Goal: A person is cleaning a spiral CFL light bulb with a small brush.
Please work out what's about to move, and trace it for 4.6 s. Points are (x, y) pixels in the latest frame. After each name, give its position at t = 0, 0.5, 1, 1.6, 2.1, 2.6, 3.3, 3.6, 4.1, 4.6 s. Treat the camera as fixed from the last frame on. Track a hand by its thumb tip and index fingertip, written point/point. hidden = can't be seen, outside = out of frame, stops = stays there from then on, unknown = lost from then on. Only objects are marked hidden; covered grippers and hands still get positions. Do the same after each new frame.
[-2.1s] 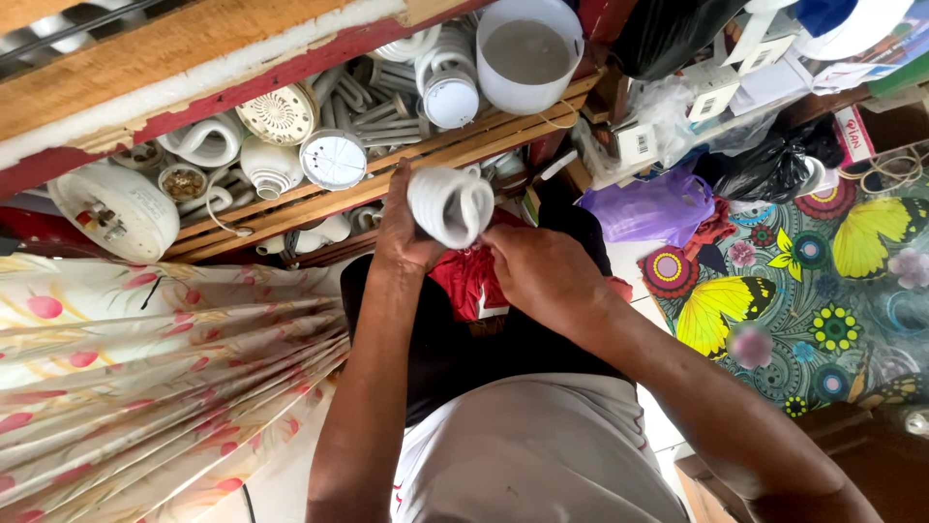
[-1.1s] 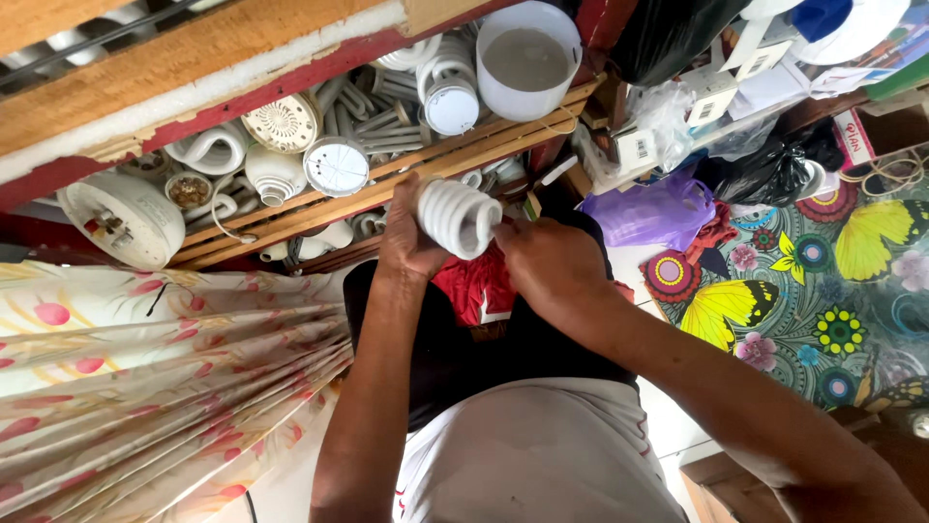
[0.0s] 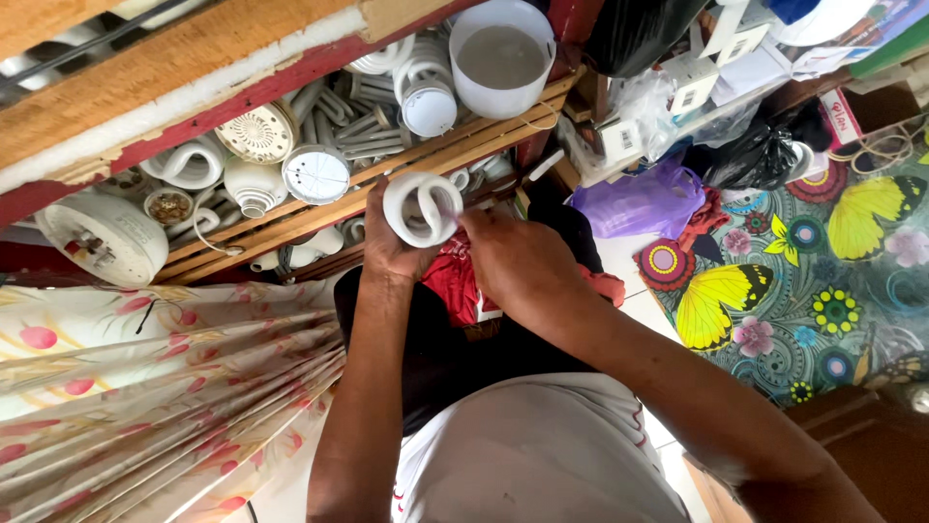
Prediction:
white spiral CFL bulb: (421, 208) (422, 213) (428, 217) (422, 212) (430, 199) (434, 204) (417, 195) (426, 192) (466, 146) (476, 169)
pink toothbrush: (453, 215) (442, 225) (457, 237) hidden hidden hidden (491, 217) (533, 161) (522, 60) (513, 64)
left hand: (391, 178)/(423, 178) (394, 182)/(422, 185) (391, 171)/(419, 182) (380, 166)/(403, 170) (383, 155)/(415, 162) (382, 154)/(409, 161) (359, 155)/(390, 157) (370, 145)/(402, 147) (426, 89)/(438, 103) (445, 115)/(464, 125)
right hand: (477, 242)/(473, 240) (477, 258)/(464, 246) (487, 256)/(472, 247) (480, 251)/(464, 237) (502, 233)/(481, 208) (489, 243)/(475, 227) (528, 248)/(517, 231) (569, 208)/(558, 183) (540, 84)/(534, 72) (539, 90)/(536, 75)

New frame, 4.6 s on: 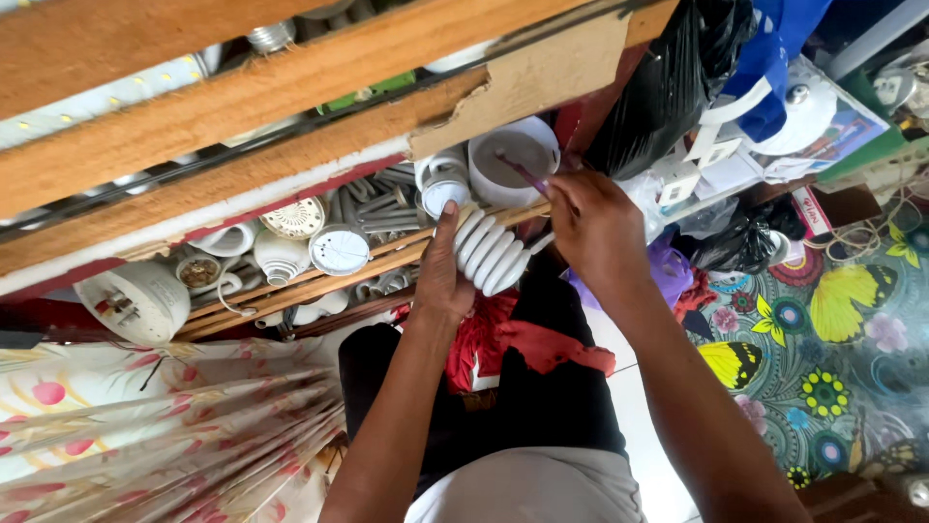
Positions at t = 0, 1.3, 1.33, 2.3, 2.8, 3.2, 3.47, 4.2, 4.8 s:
white spiral CFL bulb: (488, 251) (461, 356) (462, 358) (458, 356) (448, 358) (453, 367) (443, 322) (448, 313) (439, 300)
red cleaning rag: (552, 347) (541, 348) (539, 347) (522, 348) (511, 346) (509, 348) (527, 352) (500, 385) (483, 374)
left hand: (463, 205)/(478, 212) (432, 307)/(463, 320) (433, 306)/(464, 321) (427, 327)/(459, 279) (416, 330)/(454, 276) (419, 337)/(459, 285) (389, 269)/(443, 278) (395, 269)/(435, 274) (385, 254)/(421, 260)
right hand: (549, 194)/(547, 182) (544, 327)/(541, 318) (543, 329)/(539, 317) (503, 333)/(500, 325) (510, 323)/(506, 313) (507, 337)/(505, 320) (521, 330)/(521, 313) (485, 333)/(479, 346) (448, 307)/(447, 307)

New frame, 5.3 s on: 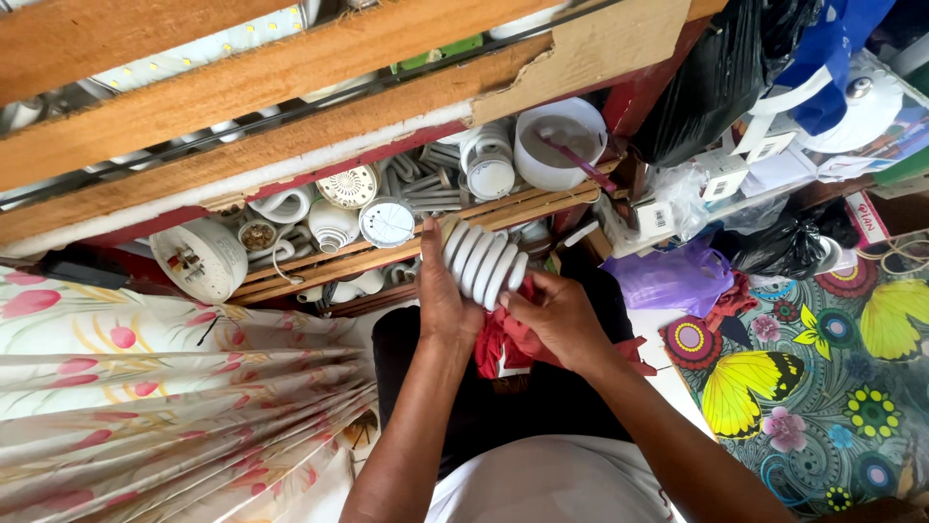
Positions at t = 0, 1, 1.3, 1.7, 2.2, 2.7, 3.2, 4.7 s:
white spiral CFL bulb: (480, 261) (479, 257) (488, 254) (489, 246) (483, 248) (492, 256) (468, 259) (495, 283)
red cleaning rag: (525, 328) (527, 324) (529, 325) (530, 306) (523, 305) (526, 309) (533, 307) (560, 330)
left hand: (431, 212)/(462, 226) (421, 214)/(460, 216) (429, 210)/(468, 213) (441, 216)/(466, 211) (453, 217)/(474, 213) (481, 220)/(491, 227) (489, 238)/(430, 247) (504, 274)/(471, 246)
right hand: (500, 299)/(502, 274) (517, 315)/(519, 310) (526, 294)/(536, 285) (510, 305)/(525, 278) (512, 290)/(521, 286) (509, 294)/(514, 291) (519, 285)/(520, 281) (532, 263)/(529, 257)

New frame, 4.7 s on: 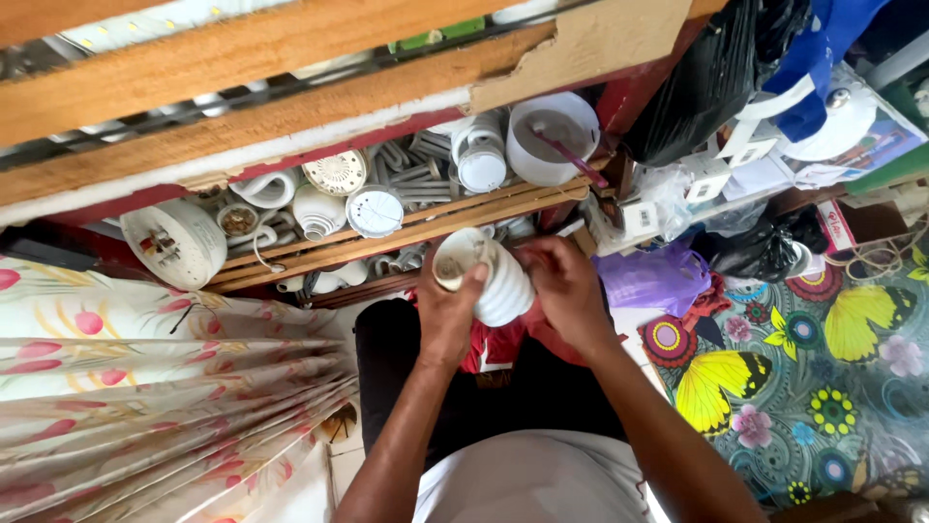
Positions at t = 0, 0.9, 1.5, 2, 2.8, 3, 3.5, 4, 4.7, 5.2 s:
white spiral CFL bulb: (485, 278) (485, 286) (487, 270) (488, 278) (510, 299) (499, 292) (502, 288) (488, 287) (477, 279) (479, 277)
red cleaning rag: (547, 325) (542, 323) (542, 274) (542, 287) (557, 318) (553, 290) (555, 300) (537, 292) (535, 285) (534, 308)
left hand: (494, 268)/(461, 239) (503, 283)/(463, 246) (490, 256)/(463, 233) (506, 265)/(475, 237) (510, 287)/(489, 254) (507, 288)/(481, 250) (514, 281)/(488, 243) (508, 282)/(473, 247) (499, 281)/(459, 245) (504, 283)/(460, 241)
right hand: (522, 259)/(519, 252) (523, 260)/(522, 256) (524, 261)/(525, 253) (528, 271)/(528, 266) (543, 268)/(544, 261) (532, 277)/(532, 268) (533, 285)/(534, 280) (514, 280)/(514, 271) (507, 278)/(505, 269) (515, 264)/(508, 255)

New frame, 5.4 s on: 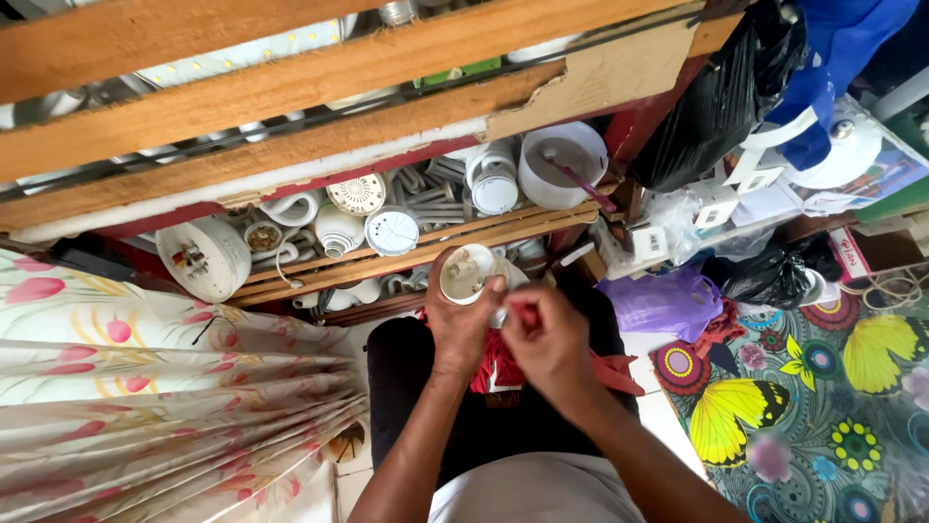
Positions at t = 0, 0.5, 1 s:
white spiral CFL bulb: (480, 280) (481, 278) (500, 298)
red cleaning rag: (527, 317) (527, 319) (552, 300)
left hand: (505, 281)/(461, 251) (507, 283)/(463, 247) (517, 306)/(482, 255)
right hand: (509, 307)/(508, 296) (512, 302)/(510, 296) (527, 262)/(522, 254)

